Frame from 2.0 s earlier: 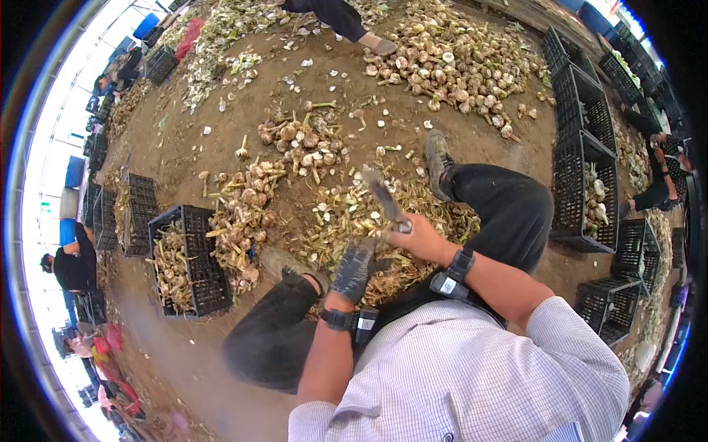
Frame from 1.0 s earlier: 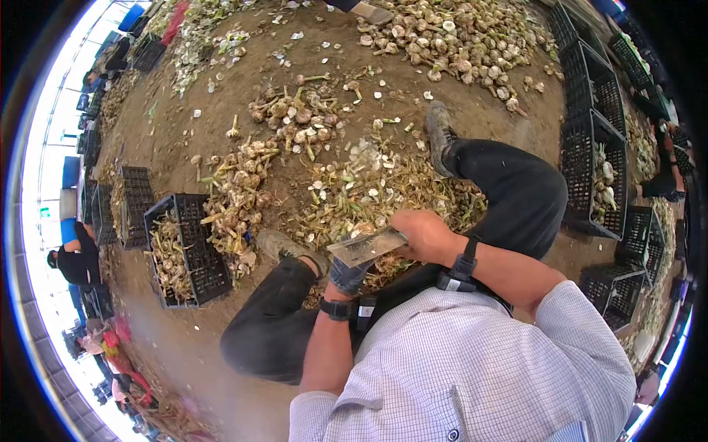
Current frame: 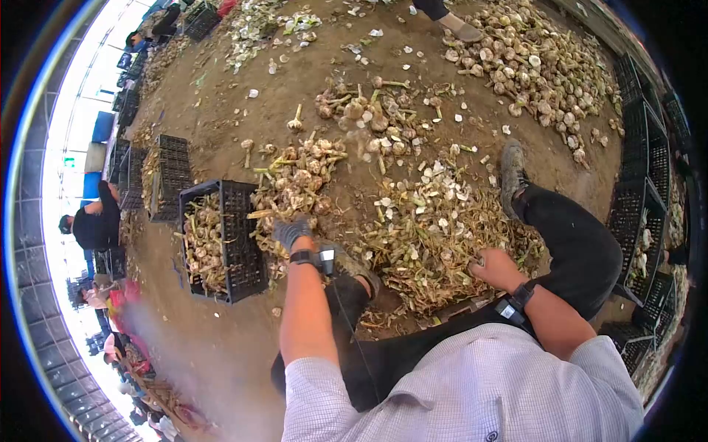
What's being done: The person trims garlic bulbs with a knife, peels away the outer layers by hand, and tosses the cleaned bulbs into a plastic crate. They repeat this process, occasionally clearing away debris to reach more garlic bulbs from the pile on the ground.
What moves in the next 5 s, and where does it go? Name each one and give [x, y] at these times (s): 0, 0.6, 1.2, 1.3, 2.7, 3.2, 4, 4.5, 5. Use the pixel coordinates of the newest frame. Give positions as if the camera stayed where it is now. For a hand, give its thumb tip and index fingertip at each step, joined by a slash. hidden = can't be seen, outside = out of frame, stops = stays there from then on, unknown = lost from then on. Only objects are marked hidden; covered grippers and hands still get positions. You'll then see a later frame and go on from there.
broad-bladed knife: [462, 253] [483, 215] [502, 267] [489, 275] [486, 252] [468, 296] [490, 230] [476, 234] [457, 245]
garlic bulb: hidden [373, 232] [473, 272] [469, 276] [470, 289] [444, 274] [486, 209] hidden hidden
left hand: [299, 220]/[276, 222] [386, 239]/[390, 224] [485, 292]/[482, 272] [481, 293]/[478, 274] [477, 297]/[465, 266] [455, 293]/[460, 279] [484, 230]/[470, 203] [318, 239]/[299, 242] [304, 256]/[297, 252]
right hand: [473, 266]/[483, 264] [480, 243]/[475, 248] [497, 284]/[499, 273] [499, 292]/[504, 280] [481, 298]/[477, 277] [480, 301]/[489, 287] [494, 254]/[497, 256] [483, 253]/[491, 254] [463, 259]/[474, 260]

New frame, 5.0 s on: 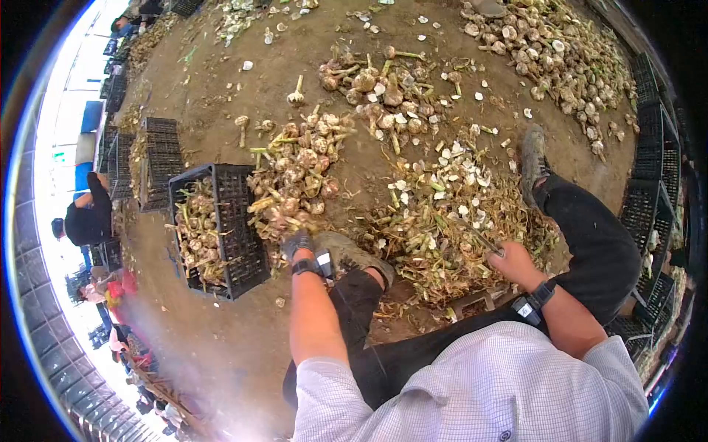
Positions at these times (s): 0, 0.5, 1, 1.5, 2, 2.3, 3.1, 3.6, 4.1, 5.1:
broad-bladed knife: [482, 240] [505, 239] [558, 242] [511, 291] [492, 294] [489, 292] [490, 294] [480, 285] [493, 253] [487, 280]
garlic bulb with long stem: hidden [387, 216] [517, 266] [485, 267] [465, 258] [475, 268] [467, 277] [460, 275] [416, 269] [459, 297]
left hand: [309, 244]/[300, 239] [405, 238]/[411, 241] [487, 315]/[492, 296] [494, 296]/[492, 275] [480, 288]/[475, 267] [486, 296]/[483, 277] [483, 301]/[480, 278] [478, 292]/[473, 276] [433, 284]/[427, 269] [460, 292]/[465, 281]
right hand: [489, 257]/[499, 257] [508, 265]/[509, 269] [544, 263]/[531, 260] [523, 304]/[529, 290] [509, 301]/[518, 287] [506, 298]/[514, 284] [507, 303]/[517, 293] [500, 293]/[506, 283] [501, 273]/[504, 265] [505, 290]/[506, 279]

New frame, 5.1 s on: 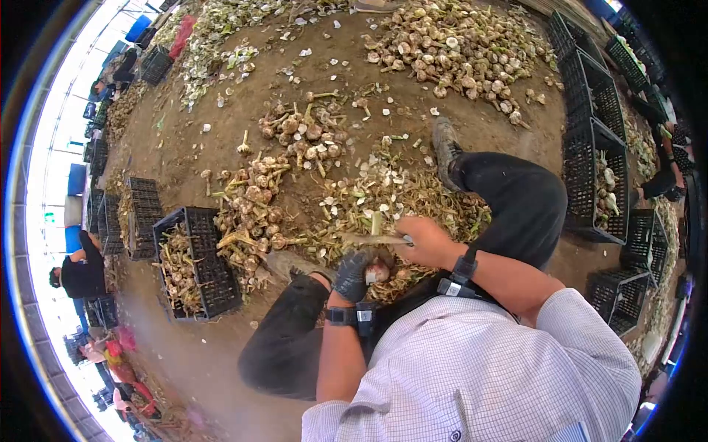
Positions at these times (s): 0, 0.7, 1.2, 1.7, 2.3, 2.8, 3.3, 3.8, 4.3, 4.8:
broad-bladed knife: [379, 240] [409, 227] [384, 242] [383, 230] [396, 228] [392, 258] [391, 226] [402, 204] [379, 242] [398, 230]
garlic bulb: hidden hidden hidden hidden [378, 215] [375, 237] [380, 264] [383, 246] [371, 270] [347, 249]
left hand: [375, 265]/[378, 255] [325, 177]/[310, 174] [293, 240]/[299, 247] [303, 220]/[298, 216] [392, 242]/[386, 214] [388, 261]/[380, 239] [392, 282]/[384, 259] [393, 262]/[381, 238] [379, 261]/[380, 252] [351, 233]/[347, 226]
right hand: [398, 245]/[401, 237] [422, 235]/[428, 233] [401, 249]/[412, 248] [397, 239]/[407, 239] [416, 241]/[424, 227] [417, 261]/[422, 244] [414, 239]/[422, 235] [390, 246]/[389, 233] [396, 253]/[400, 241] [417, 237]/[426, 238]

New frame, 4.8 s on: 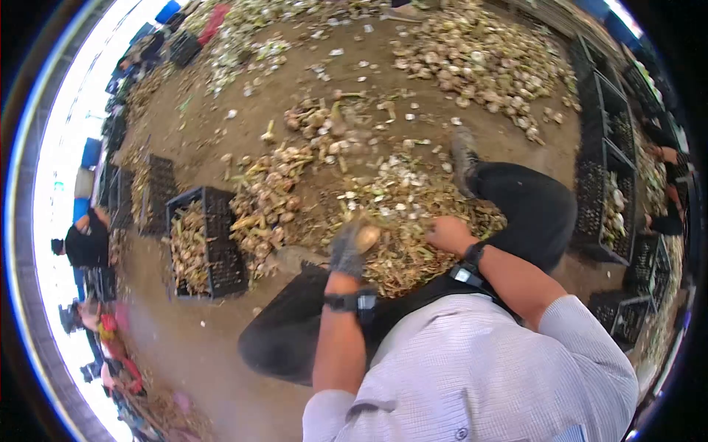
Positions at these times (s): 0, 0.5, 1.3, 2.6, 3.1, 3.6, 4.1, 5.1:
broad-bladed knife: [415, 227] [409, 227] [401, 228] [412, 224] [390, 239] [412, 197] [403, 242] [397, 249]
garlic bulb: hidden hidden hidden [379, 270] [395, 254] [402, 240] [388, 233] [383, 236]
left hand: [372, 222]/[369, 215] [327, 237]/[307, 217] [272, 229]/[264, 225] [391, 253]/[394, 242] [399, 262]/[398, 241] [418, 255]/[405, 224] [408, 256]/[402, 236] [404, 249]/[391, 237]
right hand: [432, 235]/[440, 237] [431, 237]/[441, 237] [412, 237]/[423, 240] [430, 243]/[435, 237] [402, 259]/[402, 236] [408, 228]/[407, 223] [423, 249]/[427, 237] [422, 247]/[423, 236]

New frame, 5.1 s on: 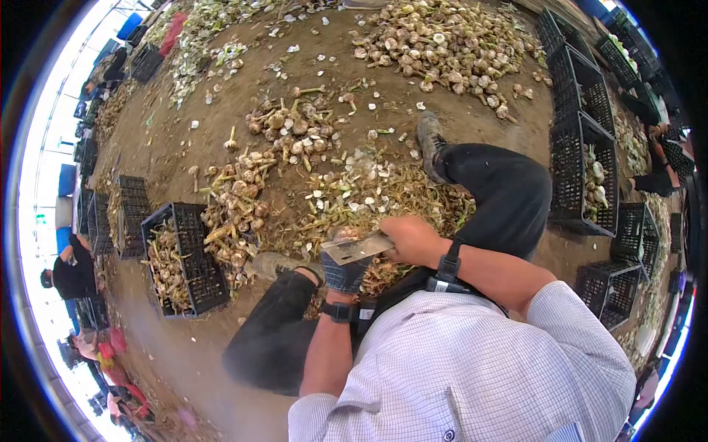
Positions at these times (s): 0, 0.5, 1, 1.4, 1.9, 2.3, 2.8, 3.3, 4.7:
broad-bladed knife: [363, 249] [373, 237] [380, 229] [369, 235] [367, 227] [358, 222] [387, 219] [378, 213] [366, 254]
garlic bulb: [348, 236] [343, 101] hidden hidden hidden hidden hidden hidden hidden
large garlic bulb: hidden hidden hidden hidden [249, 233] [330, 260] [341, 276] [369, 234] [353, 240]
left hand: [372, 247]/[358, 236] [340, 165]/[326, 156] [267, 241]/[256, 242] [240, 251]/[237, 263] [232, 228]/[233, 230] [333, 236]/[342, 229] [340, 242]/[350, 236] [360, 230]/[368, 227] [374, 263]/[364, 246]
right hand: [389, 244]/[389, 233] [403, 229]/[414, 225] [391, 235]/[401, 231] [379, 239]/[388, 236] [377, 233]/[386, 230] [375, 230]/[379, 224] [405, 228]/[413, 227] [381, 243]/[384, 228] [392, 256]/[391, 241]

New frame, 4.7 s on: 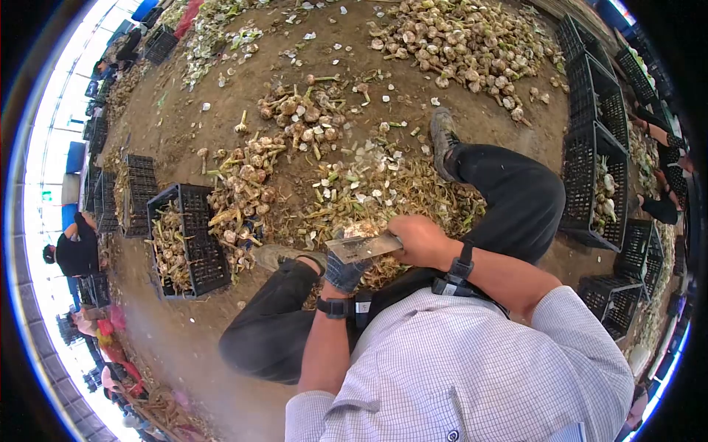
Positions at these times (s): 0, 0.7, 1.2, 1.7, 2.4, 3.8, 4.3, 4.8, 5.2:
broad-bladed knife: [368, 248] [390, 223] [395, 212] [381, 229] [371, 231] [364, 244] [382, 236] [373, 217] [349, 238]
large garlic bulb: [357, 232] [358, 252] [446, 14] hidden hidden hidden hidden hidden hidden
garlic bulb: hidden hidden hidden hidden hidden [351, 232] [338, 247] [369, 235] [348, 230]
blue plastic strip: [248, 227] [248, 227] [248, 227] [248, 227] [248, 227] [376, 258] [384, 238] hidden hidden
left hand: [376, 257]/[368, 239] [374, 265]/[364, 243] [370, 129]/[355, 118] [303, 210]/[287, 216] [254, 239]/[257, 249] [371, 256]/[370, 240] [361, 252]/[345, 237] [378, 248]/[366, 222] [370, 250]/[363, 235]
right hand: [395, 251]/[395, 236] [406, 236]/[414, 234] [407, 224]/[418, 228] [395, 235]/[406, 232] [383, 239]/[396, 237] [393, 253]/[395, 239] [404, 245]/[410, 238] [365, 243]/[370, 221] [368, 245]/[372, 225]

